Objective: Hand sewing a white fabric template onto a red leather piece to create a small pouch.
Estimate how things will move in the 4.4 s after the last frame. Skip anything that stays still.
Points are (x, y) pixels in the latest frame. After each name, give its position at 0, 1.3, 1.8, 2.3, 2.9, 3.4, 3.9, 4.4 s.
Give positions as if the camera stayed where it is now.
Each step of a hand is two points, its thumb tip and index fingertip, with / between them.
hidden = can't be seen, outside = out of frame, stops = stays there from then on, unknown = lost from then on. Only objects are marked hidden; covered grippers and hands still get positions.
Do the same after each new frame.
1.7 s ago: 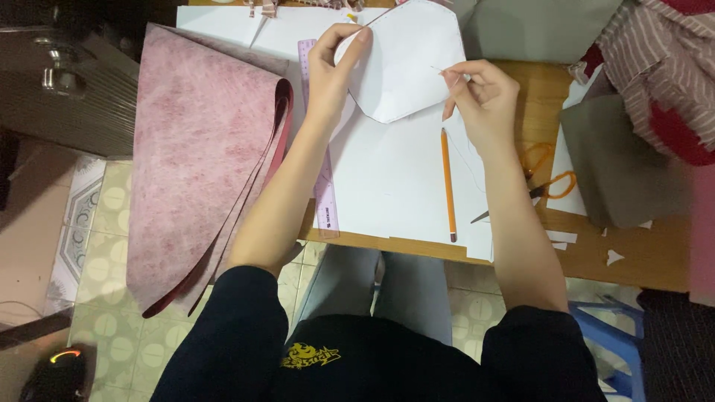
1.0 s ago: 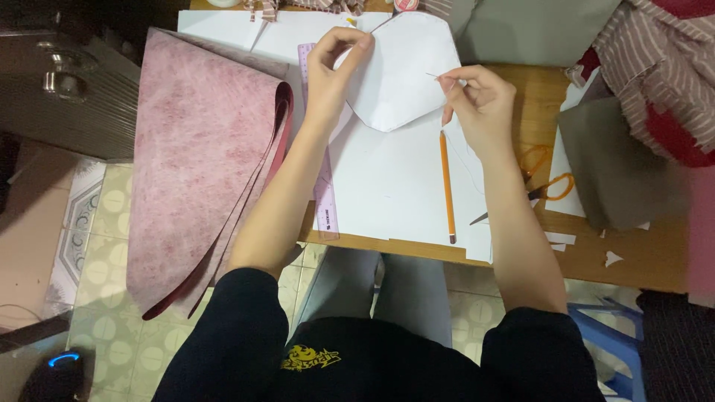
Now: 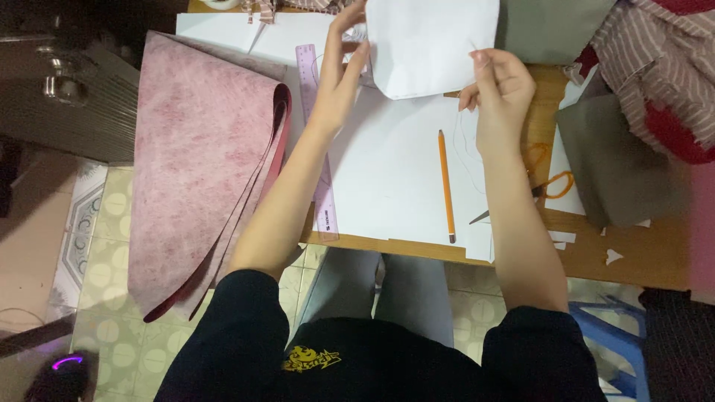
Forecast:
red leather piece with white template backing: (430, 39) (400, 57) (417, 84) (418, 96) (410, 36) stops
sewing needle with white thread: (473, 48) hidden (450, 71) (449, 71) (415, 101) stops
left hand: (363, 50)/(361, 7) (372, 47)/(370, 42) (400, 72)/(401, 60) (411, 83)/(414, 69) (371, 73)/(396, 76) (375, 75)/(394, 73) (369, 72)/(393, 72) (374, 76)/(392, 73)
right hand: (480, 54)/(474, 58) (495, 55)/(491, 61) (463, 73)/(465, 87) (456, 75)/(460, 82) (421, 109)/(426, 109) stops

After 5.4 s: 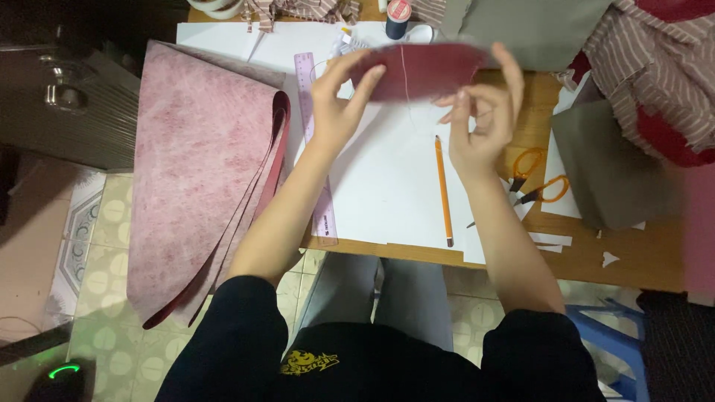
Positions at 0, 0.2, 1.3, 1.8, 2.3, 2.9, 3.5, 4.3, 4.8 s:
red leather piece with white template backing: (419, 73) (405, 59) (435, 96) (427, 78) (380, 32) (415, 58) (417, 62) (390, 30) (391, 41)
left hand: (379, 71)/(374, 56) (367, 54)/(359, 34) (380, 64)/(390, 88) (373, 58)/(370, 79) (330, 35)/(337, 57) (359, 49)/(368, 26) (373, 86)/(399, 74) (345, 54)/(358, 43) (361, 53)/(356, 39)
right hand: (467, 91)/(459, 90) (476, 76)/(474, 81) (529, 76)/(527, 77) (538, 66)/(533, 68) (516, 60)/(510, 66) (469, 85)/(469, 82) (496, 66)/(494, 71) (477, 75)/(471, 68) (471, 81)/(478, 68)

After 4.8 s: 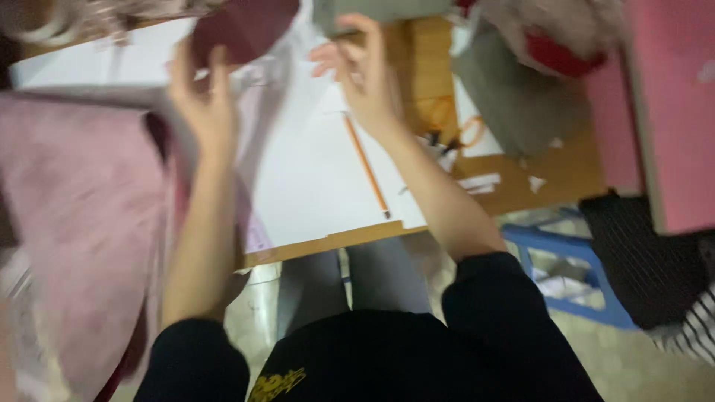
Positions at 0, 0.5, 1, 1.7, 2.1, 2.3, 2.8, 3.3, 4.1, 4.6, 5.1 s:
red leather piece with white template backing: (244, 27) (225, 31) (250, 36) (278, 49) (282, 57) (294, 66) (293, 77) (290, 85) (289, 97) (286, 80) (255, 39)
sewing needle with white thread: hidden hidden hidden hidden (311, 62) (309, 63) (304, 66) (295, 73) (293, 76) (295, 78) (293, 91)
left hand: (214, 49)/(203, 35) (203, 54)/(193, 43) (224, 58)/(218, 50) (246, 64)/(241, 53) (249, 68)/(251, 63) (252, 73)/(253, 65) (274, 79)/(267, 82) (275, 82)/(276, 78) (272, 86)/(274, 81) (270, 89)/(272, 79) (249, 94)/(260, 89)
right hand: (334, 48)/(339, 31) (345, 58)/(302, 37) (326, 60)/(328, 40) (334, 61)/(331, 49) (321, 65)/(315, 62) (322, 67)/(323, 70) (317, 72)/(320, 73) (308, 78)/(309, 81) (305, 81)/(307, 85) (306, 83)/(308, 85) (303, 95)/(303, 92)

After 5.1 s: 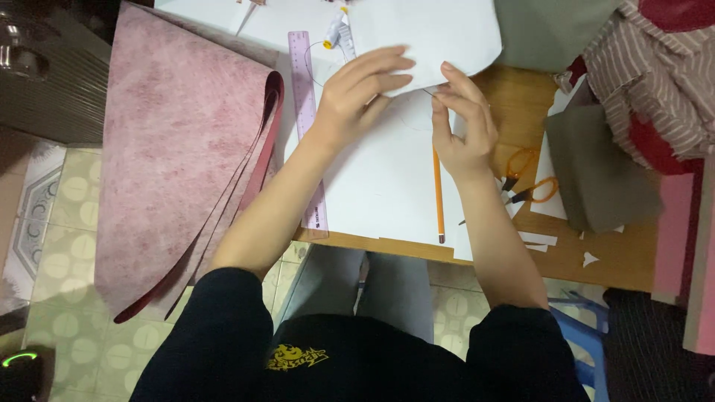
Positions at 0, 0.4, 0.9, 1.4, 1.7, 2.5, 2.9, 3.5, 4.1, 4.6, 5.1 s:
red leather piece with white template backing: (425, 33) (418, 98) (421, 97) (421, 96) (422, 96) (432, 91) (433, 92) (434, 90) (432, 93) (429, 92) (422, 91)
sewing needle with white thread: (430, 93) (440, 80) (436, 81) (437, 80) (436, 78) (437, 78) (437, 80) hidden hidden (446, 74) (434, 77)
left hand: (393, 81)/(405, 80) (412, 81)/(415, 77) (411, 77)/(414, 74) (412, 78)/(415, 75) (413, 79)/(415, 74) (411, 86)/(418, 82) (412, 89)/(418, 88) (417, 96)/(423, 93) (420, 85)/(426, 83) (405, 66)/(409, 70) (406, 68)/(409, 68)
right hand: (438, 100)/(440, 97) (443, 91)/(447, 91) (442, 89)/(443, 93) (442, 90)/(446, 95) (442, 89)/(444, 93) (447, 91)/(442, 93) (448, 93)/(442, 97) (448, 91)/(443, 89) (449, 85)/(445, 81) (454, 84)/(445, 84) (442, 85)/(444, 87)

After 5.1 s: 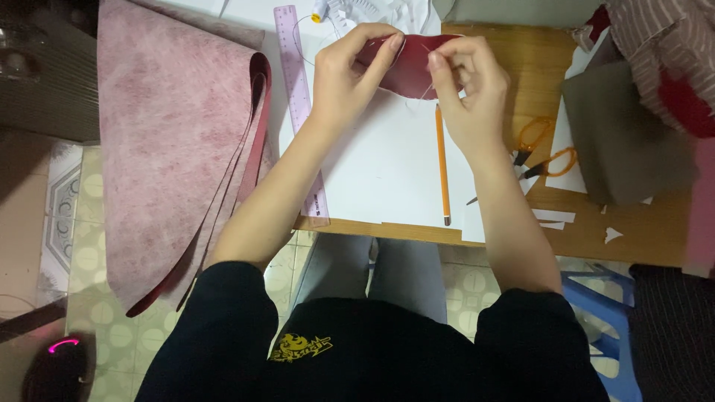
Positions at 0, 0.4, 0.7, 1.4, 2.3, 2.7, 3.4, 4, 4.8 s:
red leather piece with white template backing: (413, 65) (410, 69) (411, 71) (412, 69) (412, 71) (415, 67) (421, 50) (422, 29) outside
left hand: (394, 40)/(399, 40) (398, 46)/(401, 47) (403, 50)/(404, 50) (403, 52)/(407, 49) (401, 51)/(406, 50) (404, 58)/(407, 49) (402, 63)/(416, 59) (401, 65)/(416, 62) (408, 77)/(411, 68)
right hand: (435, 56)/(438, 58) (429, 61)/(435, 79) (430, 62)/(433, 76) (431, 59)/(433, 74) (431, 60)/(431, 77) (433, 58)/(432, 72) stops

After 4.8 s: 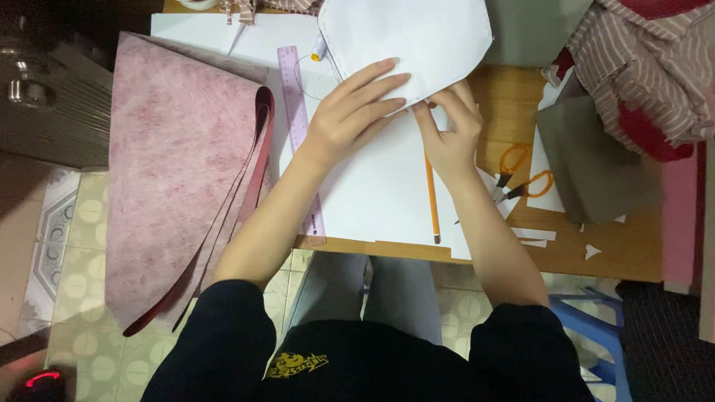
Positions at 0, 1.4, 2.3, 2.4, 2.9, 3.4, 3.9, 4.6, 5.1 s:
red leather piece with white template backing: (406, 42) (405, 41) (399, 56) (401, 60) (411, 56) (408, 59) (413, 43) (403, 35) (413, 39)
left hand: (397, 109)/(400, 101) (391, 106)/(376, 114) (340, 48)/(328, 23) (346, 50)/(338, 22) (319, 32)/(349, 19) (357, 53)/(365, 56) (365, 78)/(390, 81) (336, 68)/(369, 66) (346, 73)/(377, 73)
right hand: (419, 95)/(421, 103) (420, 98)/(423, 98) (462, 69)/(490, 38) (452, 67)/(472, 36) (457, 64)/(465, 51) (465, 60)/(465, 46) (446, 72)/(457, 43) (410, 99)/(412, 81) (402, 96)/(397, 99)

